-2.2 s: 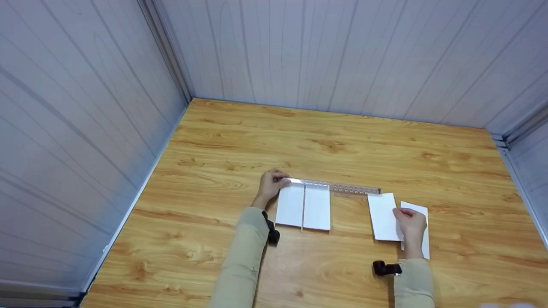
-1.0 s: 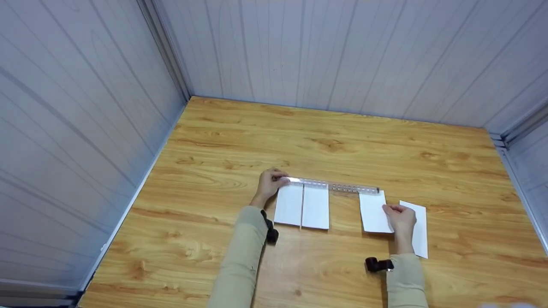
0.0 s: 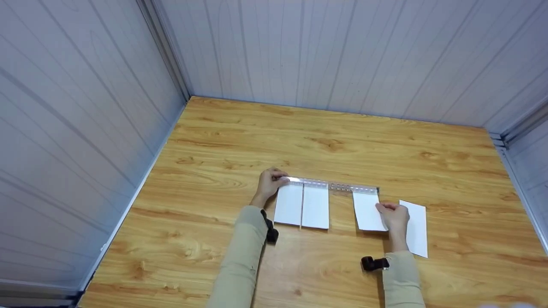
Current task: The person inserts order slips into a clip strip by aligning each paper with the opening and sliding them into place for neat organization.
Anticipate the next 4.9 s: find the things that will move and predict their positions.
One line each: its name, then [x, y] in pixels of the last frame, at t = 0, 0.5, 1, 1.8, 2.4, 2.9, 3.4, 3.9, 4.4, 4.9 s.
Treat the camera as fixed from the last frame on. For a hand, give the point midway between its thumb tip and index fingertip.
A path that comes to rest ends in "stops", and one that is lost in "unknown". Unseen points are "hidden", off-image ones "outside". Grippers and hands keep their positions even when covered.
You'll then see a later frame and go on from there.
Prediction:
white paper order slip: [369, 210] [366, 209] [364, 209] [360, 208] [358, 208] [355, 208] [351, 207] [349, 207] stops
right hand: [376, 203] [374, 203] [372, 202] [367, 202] [365, 202] [362, 202] [358, 201] [355, 201] stops

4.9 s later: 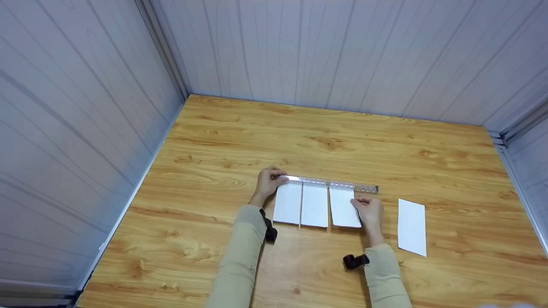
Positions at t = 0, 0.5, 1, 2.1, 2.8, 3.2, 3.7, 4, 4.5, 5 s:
right hand: [351, 199] [350, 199] [350, 198] [359, 200] [385, 207] [403, 212] [417, 218] stops

